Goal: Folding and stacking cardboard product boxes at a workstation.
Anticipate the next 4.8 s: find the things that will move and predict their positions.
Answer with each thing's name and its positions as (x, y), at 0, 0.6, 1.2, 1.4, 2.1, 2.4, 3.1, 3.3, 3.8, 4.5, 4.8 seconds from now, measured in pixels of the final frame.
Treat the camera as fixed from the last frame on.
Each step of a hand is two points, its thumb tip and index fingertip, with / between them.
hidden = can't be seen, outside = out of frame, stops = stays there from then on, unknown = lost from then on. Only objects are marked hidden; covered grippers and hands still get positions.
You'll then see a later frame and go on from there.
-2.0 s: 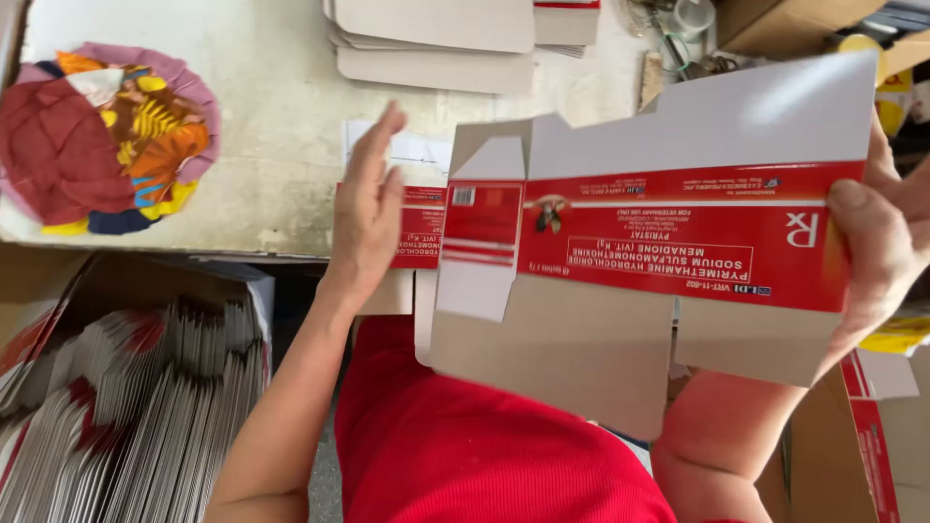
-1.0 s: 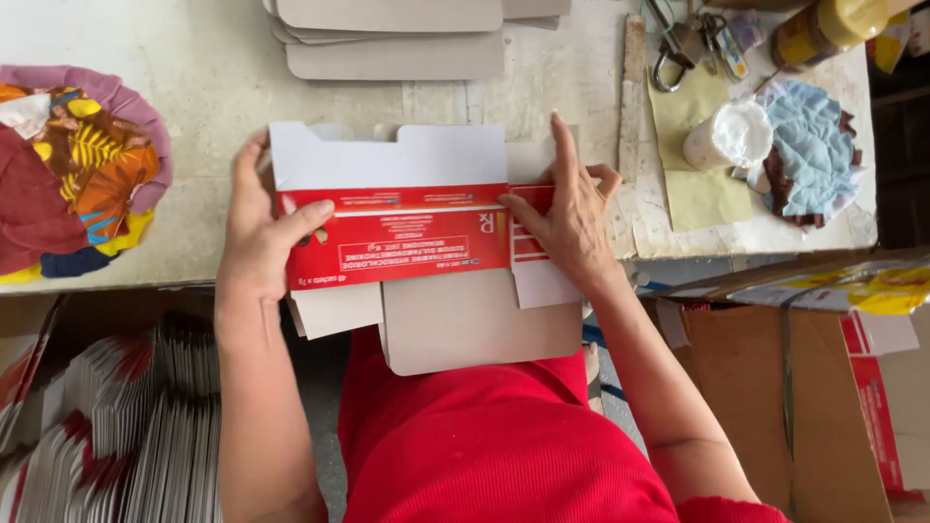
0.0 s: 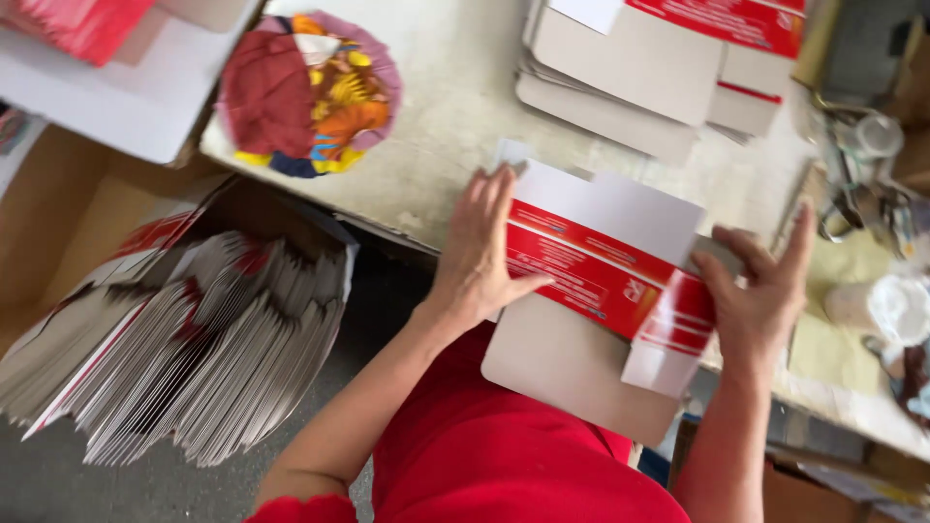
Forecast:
red and white cardboard product box: (596, 283) (613, 293) (604, 295) (606, 289) (612, 287) (606, 286) (615, 276) (615, 270) (611, 270) (587, 296) (587, 299)
left hand: (551, 283)/(503, 177) (560, 285)/(513, 184) (559, 289)/(544, 185) (558, 291)/(551, 195) (562, 293)/(543, 205) (560, 298)/(543, 208) (572, 282)/(544, 209) (570, 280)/(539, 217) (580, 276)/(546, 204) (498, 504)/(558, 500) (542, 509)/(581, 509)
right hand: (701, 259)/(808, 207) (754, 260)/(823, 216) (742, 266)/(781, 223) (796, 272)/(839, 233) (780, 270)/(769, 252) (776, 278)/(764, 254) (670, 240)/(693, 199) (590, 214)/(568, 177) (678, 258)/(752, 218) (660, 280)/(741, 243) (657, 281)/(739, 247)

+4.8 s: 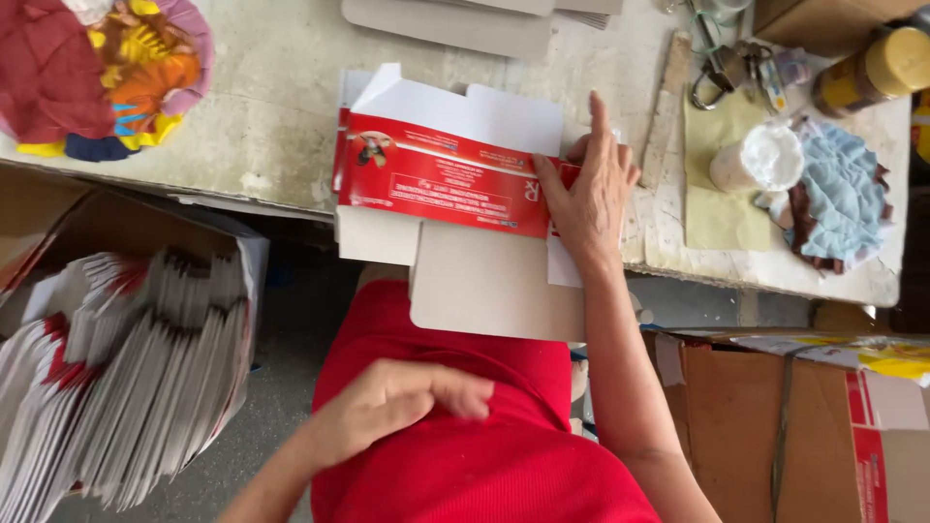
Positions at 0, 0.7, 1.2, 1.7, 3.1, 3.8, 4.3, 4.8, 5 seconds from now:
red and white cardboard product box: (472, 196) (467, 198) (468, 179) (453, 196) (451, 170) (441, 203) (433, 166) (438, 186) (436, 182)
left hand: (425, 395)/(483, 392) (436, 135)/(366, 5) (389, 165)/(374, 95) (395, 144)/(351, 60) (465, 158)/(437, 158) (437, 144)/(424, 150) (404, 111)/(439, 67) (477, 171)/(474, 100) (474, 160)/(468, 91)
right hand: (537, 160)/(600, 96) (552, 159)/(630, 108) (516, 156)/(588, 89) (521, 153)/(579, 87) (449, 100)/outside (573, 124)/(578, 90) (523, 94)/(538, 32) (489, 13)/outside (500, 54)/outside

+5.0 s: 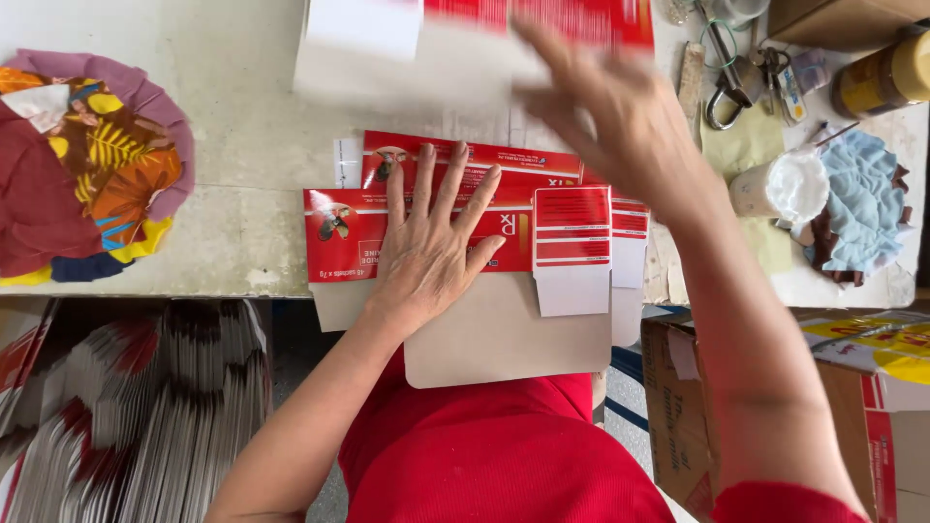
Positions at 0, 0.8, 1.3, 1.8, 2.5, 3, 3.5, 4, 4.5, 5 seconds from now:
red and white cardboard product box: (465, 269) (483, 185) stops
red and white cardboard product box: (472, 36) (485, 247) (540, 272) (462, 277) (500, 268) (503, 267) (495, 266) (506, 268) (500, 276) (494, 283)
left hand: (504, 239)/(491, 164) (419, 222)/(368, 145) (370, 226)/(362, 153) (286, 214)/(362, 203) (377, 220)/(356, 155) (455, 286)/(390, 198) (456, 285)/(398, 196) (456, 284)/(400, 197) (461, 278)/(392, 240) (476, 235)/(512, 173)
right hand: (532, 136)/(522, 46) (558, 254)/(614, 166) (759, 238)/(723, 147) (592, 203)/(673, 136) (549, 226)/(633, 160) (655, 220)/(718, 162) (711, 213)/(700, 182) (701, 209)/(658, 202) (431, 216)/(387, 178) (611, 244)/(711, 189)

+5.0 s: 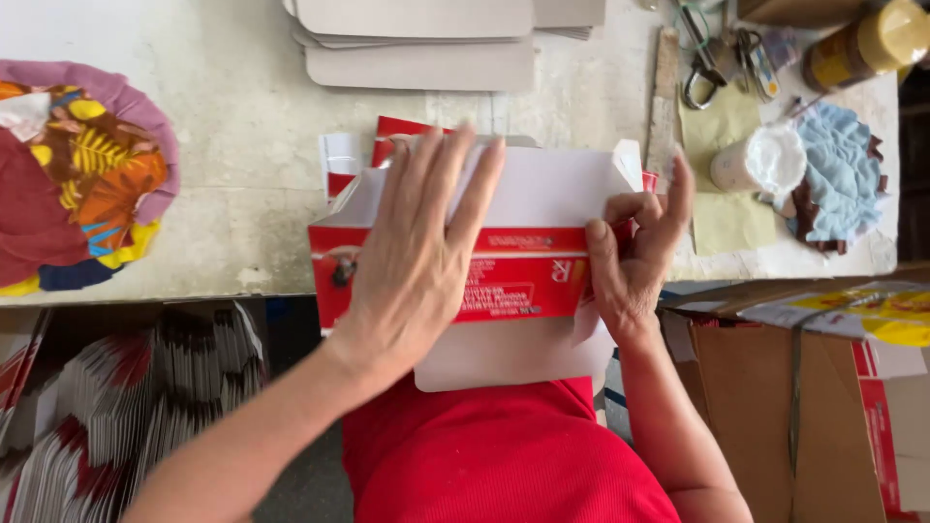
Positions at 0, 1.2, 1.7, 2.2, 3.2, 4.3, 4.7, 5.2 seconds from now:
red and white cardboard product box: (480, 269) (524, 282) (463, 262) (438, 270) (311, 238) stops
red and white cardboard product box: hidden (417, 17) (417, 17) (409, 17) (638, 232) (445, 258) (496, 255) (506, 261)
left hand: (459, 225)/(488, 157) (535, 251)/(514, 246) (428, 209)/(453, 164) (487, 225)/(446, 149) (386, 192)/(368, 134) (332, 222)/(298, 152) (427, 270)/(362, 191) (433, 284)/(355, 201)
right hand: (594, 226)/(685, 164) (589, 210)/(573, 90) (550, 186)/(539, 119) (475, 64)/outside (823, 184)/outside (516, 218)/(600, 145) (551, 215)/(645, 131) (606, 193)/(688, 111)

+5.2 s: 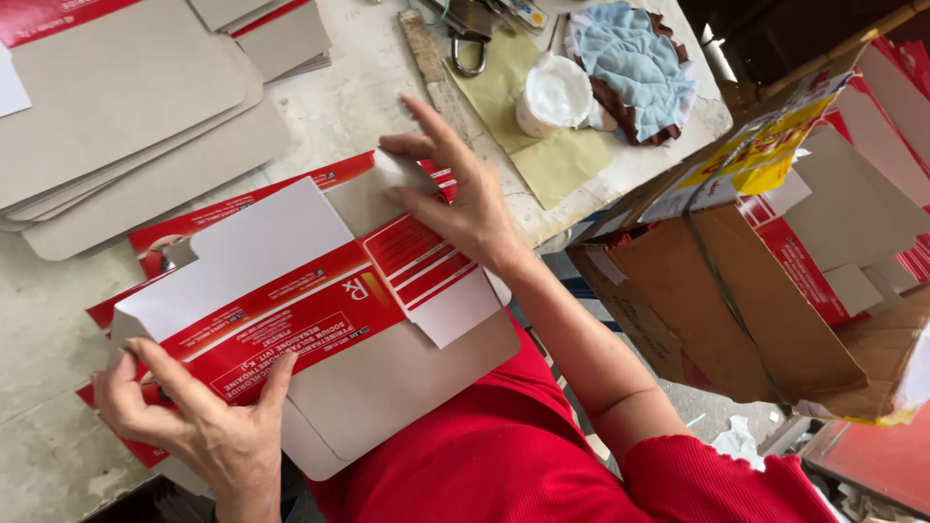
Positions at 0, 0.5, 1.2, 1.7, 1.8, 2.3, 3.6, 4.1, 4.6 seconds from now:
red and white cardboard product box: (312, 327) (312, 320) (311, 320) (291, 327) (288, 330) (256, 354) (328, 355) (307, 337) (298, 347)
left hand: (297, 359)/(143, 339) (299, 354)/(169, 321) (300, 354)/(172, 321) (294, 342)/(183, 346) (291, 340)/(181, 348) (263, 341)/(182, 299) (330, 328)/(323, 327) (236, 304)/(237, 244) (311, 293)/(244, 241)
right hand: (395, 198)/(411, 90) (595, 123)/(546, 95) (458, 162)/(410, 152) (243, 286)/(154, 291) (229, 298)/(135, 311) (366, 244)/(376, 158) (354, 260)/(274, 180) (369, 206)/(308, 157) (201, 154)/(94, 51)

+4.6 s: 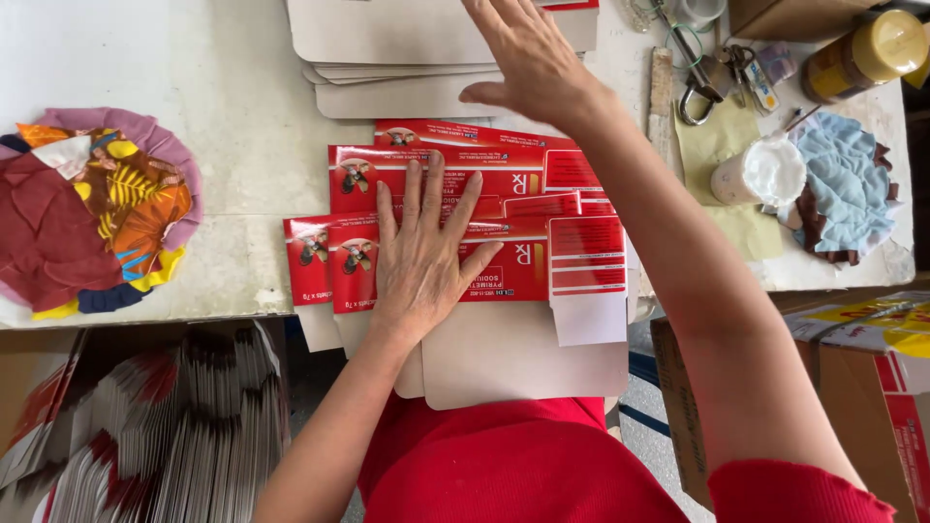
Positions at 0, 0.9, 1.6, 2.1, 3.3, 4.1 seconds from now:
red and white cardboard product box: (487, 283) (609, 365) hidden hidden hidden hidden
red and white cardboard product box: (414, 26) (507, 252) (535, 254) (480, 257) (496, 257) (490, 261)
left hand: (504, 245)/(476, 175) (474, 237)/(436, 168) (331, 220)/(365, 154) (312, 205)/(374, 176) (430, 245)/(385, 180) (476, 271)/(393, 193)
right hand: (472, 92)/outside (699, 182)/(816, 112) (718, 181)/(738, 90) (590, 173)/(662, 99) (550, 241)/(648, 154) (823, 215)/(800, 162)

